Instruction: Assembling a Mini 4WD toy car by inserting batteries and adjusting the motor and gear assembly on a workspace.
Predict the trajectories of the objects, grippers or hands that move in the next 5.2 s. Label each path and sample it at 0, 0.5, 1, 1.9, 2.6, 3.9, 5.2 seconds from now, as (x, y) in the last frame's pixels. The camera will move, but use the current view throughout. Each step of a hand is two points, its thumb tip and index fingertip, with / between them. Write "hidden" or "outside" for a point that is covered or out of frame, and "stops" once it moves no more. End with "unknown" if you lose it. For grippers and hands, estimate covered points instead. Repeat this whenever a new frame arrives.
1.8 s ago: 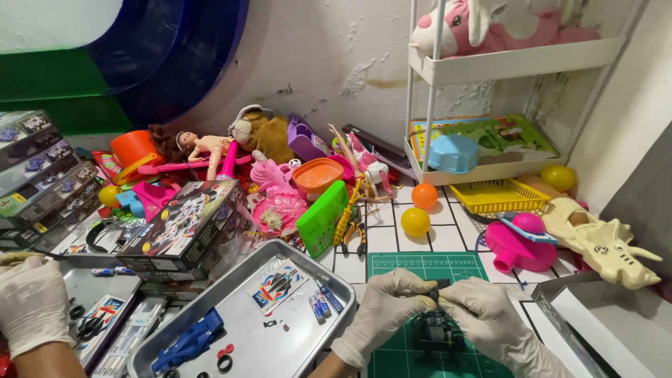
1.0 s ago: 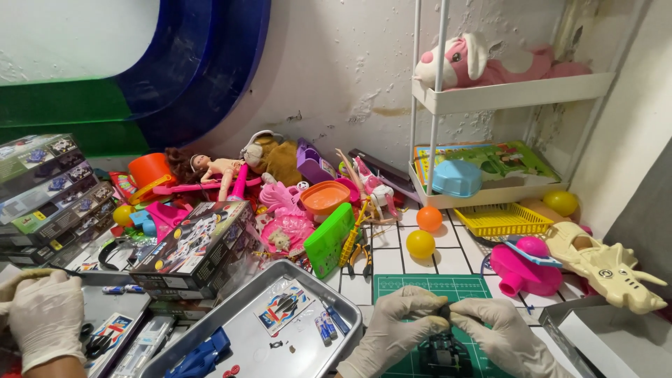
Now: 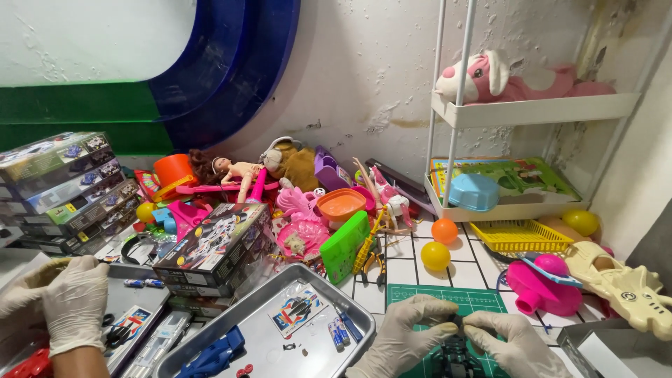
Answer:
left hand: (456, 327)/(458, 307) (453, 326)/(452, 311) (452, 328)/(458, 311) (461, 332)/(462, 313) (455, 349)/(459, 343) (452, 326)/(459, 317) (457, 336)/(449, 311)
right hand: (467, 332)/(455, 325) (462, 334)/(452, 324) (462, 333)/(455, 324) (464, 332)/(457, 334) (464, 353)/(456, 342) (465, 332)/(461, 320) (453, 334)/(447, 311)

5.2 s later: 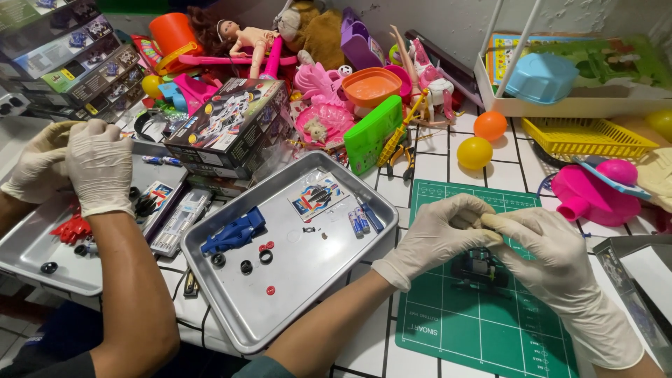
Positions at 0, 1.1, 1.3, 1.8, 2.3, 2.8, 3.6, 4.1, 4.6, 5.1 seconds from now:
metal axle with black wheel: hidden (534, 221) (542, 230) (540, 238) (540, 237) (539, 236) (539, 236) (542, 235) stops
left hand: (497, 243)/(492, 217) (463, 225)/(459, 203) (466, 225)/(455, 207) (477, 222)/(470, 207) (475, 225)/(472, 206) (472, 224)/(472, 206) stops
right hand: (489, 239)/(489, 217) (535, 229)/(529, 210) (542, 234)/(530, 225) (537, 242)/(532, 239) (537, 243)/(532, 239) (542, 242)/(532, 237) (543, 241)/(529, 236) (550, 243)/(536, 238) stops

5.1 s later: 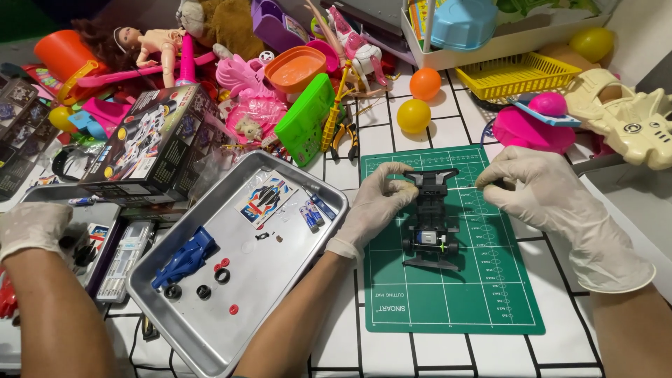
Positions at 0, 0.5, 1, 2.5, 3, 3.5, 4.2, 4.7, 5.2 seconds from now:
black toy car chassis with motor: (430, 218) (430, 219) (433, 220) (438, 213) (439, 212) (439, 213) (441, 213) (444, 216) (444, 220)
metal axle with black wheel: (484, 186) (483, 186) (476, 189) (460, 183) stops
left hand: (414, 194)/(414, 174) (415, 192)/(412, 173) (415, 196)/(415, 175) (421, 200)/(413, 176) (422, 201)/(413, 174) (421, 200)/(415, 175) (425, 199)/(417, 167) (292, 240)/(286, 222) (199, 299)/(207, 290)
right hand: (489, 191)/(478, 189) (490, 190)/(480, 190) (477, 195)/(468, 192) (461, 193)/(457, 172) (455, 194)/(453, 173) (456, 196)/(454, 173) (447, 188)/(451, 155) (449, 191)/(450, 164) (450, 194)/(446, 168)

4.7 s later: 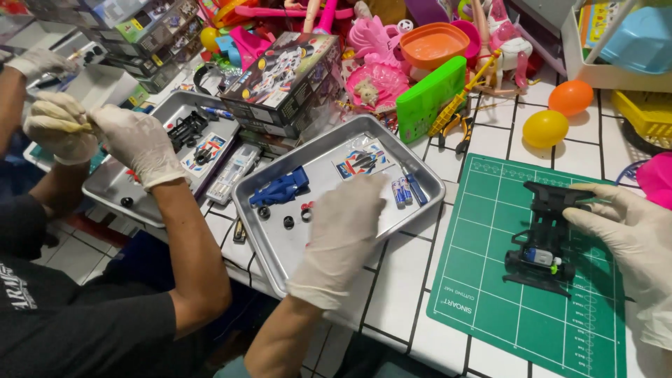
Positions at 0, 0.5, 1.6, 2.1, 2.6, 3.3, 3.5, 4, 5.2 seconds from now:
small black wheel: (289, 223) (286, 219) (515, 194) (517, 196) (521, 196) (519, 196) (521, 195) (522, 200) (522, 201)
left hand: (384, 203)/(384, 185) (282, 225)/(289, 221) (513, 199)/(523, 185) (513, 198)/(522, 188) (517, 199)/(522, 189) (521, 204)/(525, 186) (524, 204)/(529, 187) stops

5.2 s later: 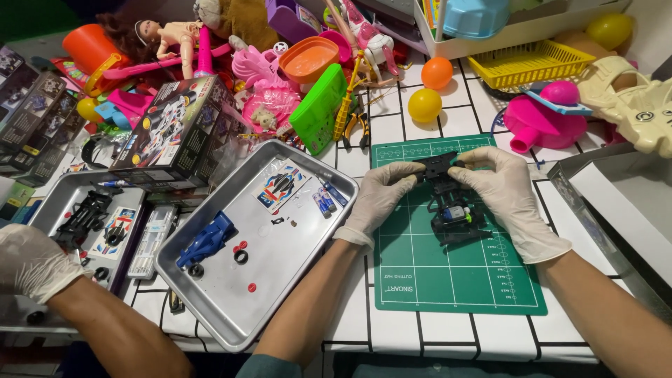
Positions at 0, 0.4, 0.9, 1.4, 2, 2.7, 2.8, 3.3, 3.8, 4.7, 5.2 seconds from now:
left hand: (421, 179)/(425, 164) (421, 183)/(426, 170) (420, 185)/(424, 172) (420, 186)/(425, 172) (419, 185)/(427, 172) (418, 184)/(426, 173) (418, 185)/(425, 174) (417, 185)/(425, 172) (419, 184)/(425, 169) (423, 179)/(428, 165) (384, 199)/(387, 193)

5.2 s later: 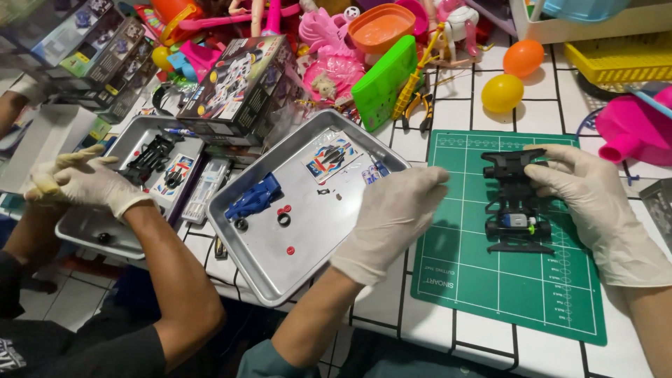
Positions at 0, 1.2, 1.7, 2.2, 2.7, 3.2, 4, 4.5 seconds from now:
black toy car chassis with motor: (516, 202) (516, 200) (519, 203) (526, 206) stops
metal axle with black wheel: (540, 168) hidden (553, 172) hidden hidden hidden hidden hidden
black rubber tire ring: (284, 219) hidden (493, 172) (504, 169) (504, 172) (502, 174) stops
left hand: (444, 185)/(447, 180) (475, 160)/(484, 153) (488, 177)/(493, 161) (504, 175)/(503, 156) (503, 180)/(503, 161) (499, 182)/(500, 167) (500, 186)/(498, 169) (500, 189)/(500, 167)
right hand: (526, 169)/(525, 149) (530, 165)/(532, 149) (508, 185)/(532, 151) (508, 177)/(529, 152) (506, 184)/(530, 150) (501, 186)/(525, 148) stops

